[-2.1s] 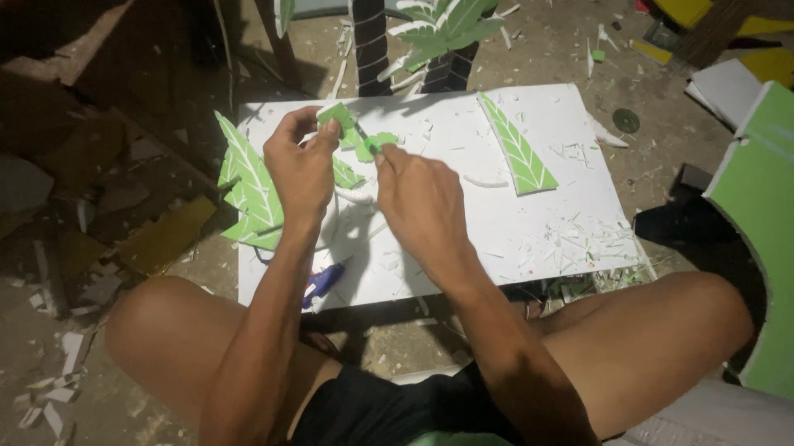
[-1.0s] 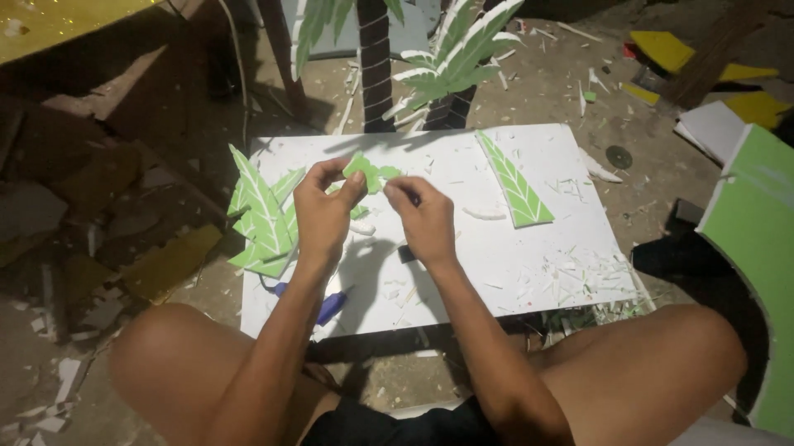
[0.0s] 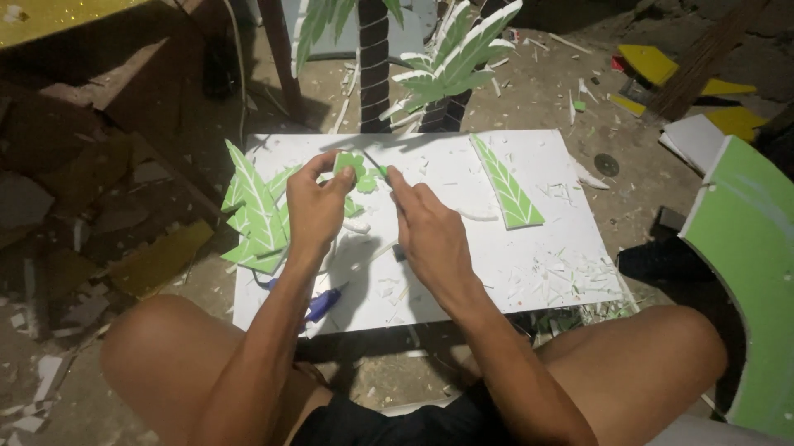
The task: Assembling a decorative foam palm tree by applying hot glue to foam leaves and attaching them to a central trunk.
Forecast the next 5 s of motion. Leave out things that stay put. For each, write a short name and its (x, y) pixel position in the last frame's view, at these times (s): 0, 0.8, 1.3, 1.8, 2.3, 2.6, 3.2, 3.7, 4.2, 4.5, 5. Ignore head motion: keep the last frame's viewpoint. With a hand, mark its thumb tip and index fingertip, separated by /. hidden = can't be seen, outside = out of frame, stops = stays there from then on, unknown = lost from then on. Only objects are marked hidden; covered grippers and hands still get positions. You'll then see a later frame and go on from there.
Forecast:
small green foam leaf piece: (349, 166) (348, 164) (348, 164) (351, 163) (353, 165) (352, 165) (360, 164) (361, 120) (376, 27) stops
green-handled craft knife: (386, 175) (381, 178) (380, 175) (378, 176) (376, 176) (377, 179) (404, 231) stops
left hand: (347, 171)/(341, 154) (345, 170)/(342, 149) (345, 170)/(342, 149) (347, 170)/(344, 147) (351, 173)/(348, 151) (351, 172)/(346, 150) (358, 170)/(346, 154) (348, 125)/(324, 119) outside outside outside
right hand: (398, 198)/(389, 169) (401, 207)/(389, 178) (397, 197)/(389, 171) (397, 204)/(387, 173) (393, 203)/(385, 176) (393, 201)/(385, 176) (397, 185)/(405, 170) (372, 120)/(374, 118) (377, 47)/(379, 43) (375, 40)/(377, 34) (377, 42)/(378, 34)

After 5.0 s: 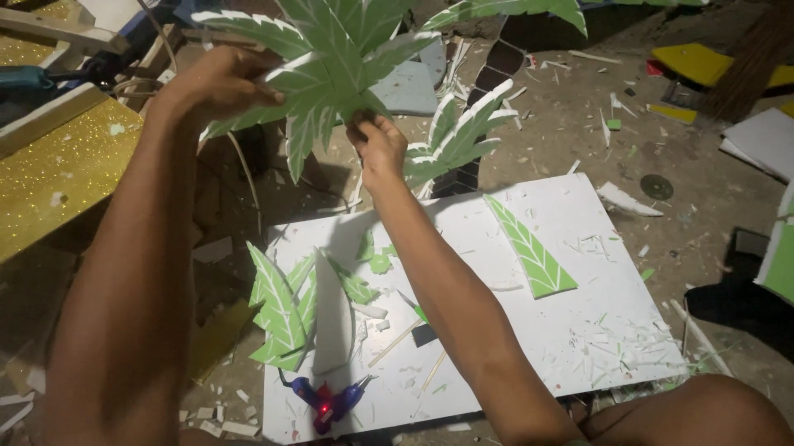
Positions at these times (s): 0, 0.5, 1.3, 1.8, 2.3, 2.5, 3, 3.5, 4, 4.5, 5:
small green foam leaf piece: (362, 105) (365, 108) (369, 108) (367, 107) (367, 106) (366, 108) (366, 141) (338, 272) (338, 307) (332, 312) (333, 313)
green-handled craft knife: (419, 311) (419, 311) (419, 311) (419, 311) (419, 311) (419, 311) (419, 311) (419, 311) (431, 298) (372, 336) (374, 336)
left hand: (277, 103)/(280, 75) (279, 107)/(280, 74) (280, 105)/(279, 69) (280, 105)/(278, 74) (283, 103)/(282, 74) (284, 104)/(284, 76) (268, 107)/(254, 50) (333, 276)/(328, 260) (341, 317)/(334, 296) (338, 316)/(334, 302) (340, 315)/(336, 305)
right hand: (364, 124)/(364, 113) (366, 124)/(367, 117) (367, 124)/(369, 119) (365, 124)/(368, 119) (366, 123)/(368, 116) (365, 124)/(367, 116) (373, 151)/(368, 147) (410, 281)/(414, 268) (440, 313)/(445, 305) (410, 361)/(377, 330) (413, 362)/(380, 332)

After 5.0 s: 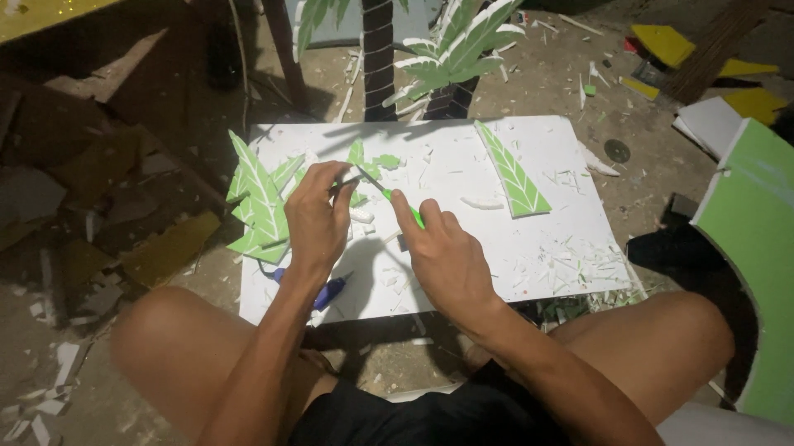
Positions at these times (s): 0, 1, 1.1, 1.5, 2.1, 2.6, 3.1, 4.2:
green-handled craft knife: (390, 196) (388, 165) (388, 168) (391, 170) (383, 175) (372, 167) (374, 170) (374, 174)
left hand: (352, 181)/(351, 168) (341, 170)/(334, 161) (342, 170)/(333, 162) (342, 169)/(332, 163) (342, 172)/(329, 165) (346, 173)/(335, 158) stops
right hand: (422, 227)/(396, 192) (410, 191)/(399, 166) (406, 191)/(395, 165) (408, 187)/(407, 172) (400, 182)/(395, 173) (407, 187)/(376, 161) (415, 190)/(380, 162) (408, 188)/(391, 175)

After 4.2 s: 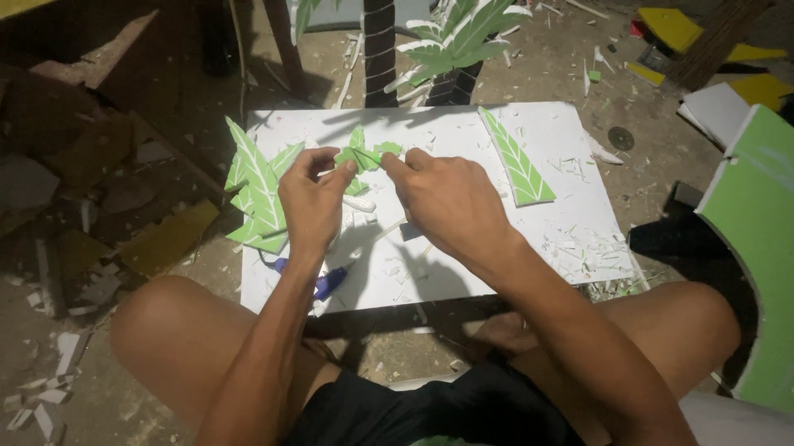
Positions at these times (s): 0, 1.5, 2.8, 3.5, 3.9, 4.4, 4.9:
right hand: (413, 177)/(395, 163) (416, 184)/(409, 175) (404, 177)/(397, 157) (403, 176)/(395, 157) (401, 169)/(400, 154) (411, 172)/(389, 154) (407, 178)/(388, 161)

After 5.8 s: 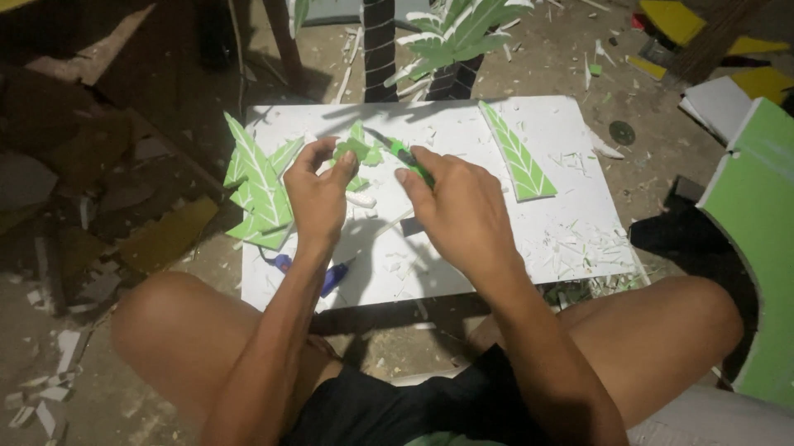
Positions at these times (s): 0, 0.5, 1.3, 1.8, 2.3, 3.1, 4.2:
green-handled craft knife: (403, 155) (385, 165) (378, 159) (395, 144) (387, 156) (383, 159) (390, 169)
right hand: (411, 175)/(418, 160) (406, 180)/(407, 174) (392, 167)/(391, 180) (426, 162)/(409, 152) (415, 168)/(398, 156) (404, 169)/(397, 168) (405, 184)/(409, 176)

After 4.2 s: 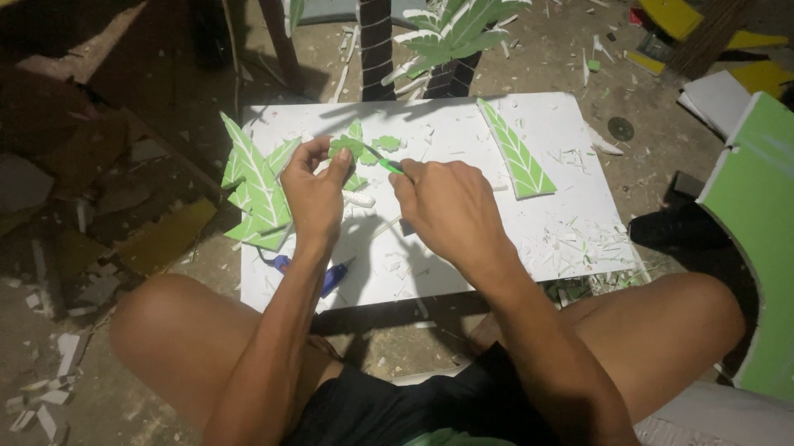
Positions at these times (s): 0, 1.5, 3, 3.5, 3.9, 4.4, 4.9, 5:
small green foam leaf piece: (345, 149) (347, 151) (374, 117) outside outside outside outside outside
green-handled craft knife: (388, 165) (385, 157) (463, 220) hidden hidden hidden hidden hidden
left hand: (343, 150)/(333, 139) (344, 153)/(335, 141) (374, 122)/(354, 111) outside outside outside outside outside
right hand: (404, 180)/(408, 172) (400, 172)/(401, 163) (390, 134)/(395, 127) (378, 12)/outside (378, 2)/outside (377, 4)/(381, 1) (365, 8)/(360, 9) (363, 5)/(360, 3)

